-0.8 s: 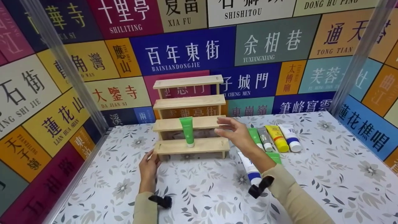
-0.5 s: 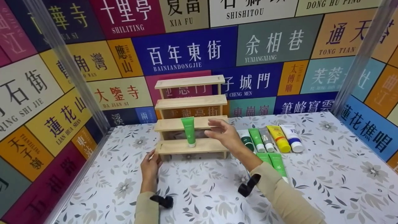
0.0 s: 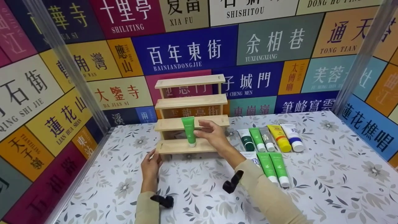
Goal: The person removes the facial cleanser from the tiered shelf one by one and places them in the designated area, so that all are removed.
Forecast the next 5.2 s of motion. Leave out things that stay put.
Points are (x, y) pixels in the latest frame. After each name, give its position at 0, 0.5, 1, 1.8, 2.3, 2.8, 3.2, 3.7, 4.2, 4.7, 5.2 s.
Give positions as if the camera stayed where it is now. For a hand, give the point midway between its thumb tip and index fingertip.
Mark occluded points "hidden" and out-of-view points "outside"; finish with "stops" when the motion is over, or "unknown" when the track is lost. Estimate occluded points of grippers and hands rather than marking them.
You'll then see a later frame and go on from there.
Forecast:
green facial cleanser tube: (190, 131) (190, 130) (190, 132) (202, 123) (220, 116) (246, 113) (266, 116) (291, 129) (302, 148) (297, 158) hidden
right hand: (201, 124) (197, 125) (194, 127) (206, 119) (225, 111) (251, 108) (271, 110) (295, 122) (308, 139) (301, 148) unknown

